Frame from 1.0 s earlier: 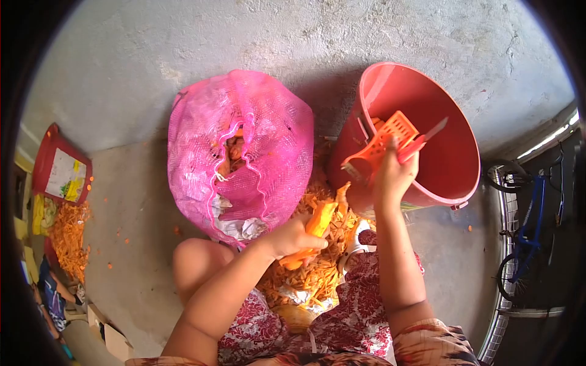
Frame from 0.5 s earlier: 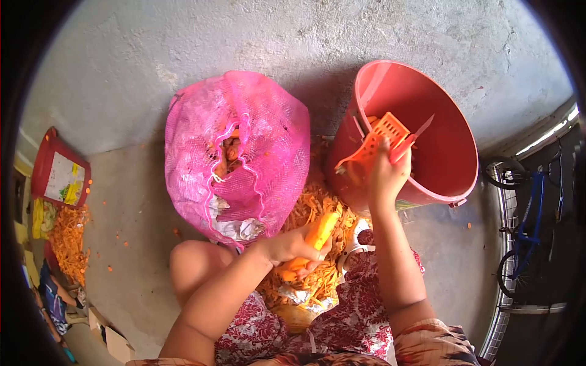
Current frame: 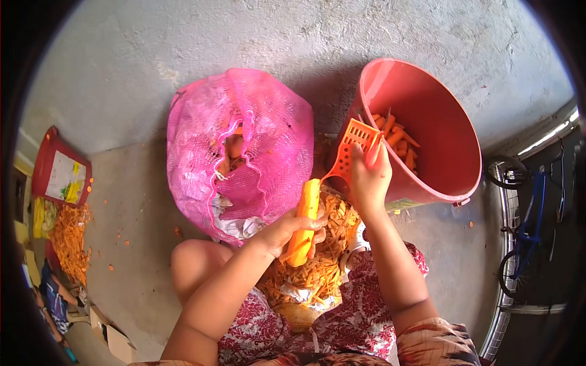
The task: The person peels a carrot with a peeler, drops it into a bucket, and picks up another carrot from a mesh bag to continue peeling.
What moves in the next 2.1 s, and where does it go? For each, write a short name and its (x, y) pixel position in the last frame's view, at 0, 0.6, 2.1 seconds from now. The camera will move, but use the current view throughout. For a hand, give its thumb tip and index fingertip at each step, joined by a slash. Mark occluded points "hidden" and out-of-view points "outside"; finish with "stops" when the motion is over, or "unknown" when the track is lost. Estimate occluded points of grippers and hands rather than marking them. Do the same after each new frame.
peeled carrot: (305, 222) (309, 225) (297, 195)
orange plastic peeler with grater: (351, 153) (358, 154) (322, 221)
small red-handled knife: (374, 147) (397, 141) (320, 200)
left hand: (321, 223)/(317, 218) (329, 222)/(324, 221) (301, 202)/(288, 199)
right hand: (355, 146)/(360, 148) (365, 146)/(368, 137) (326, 213)/(325, 205)

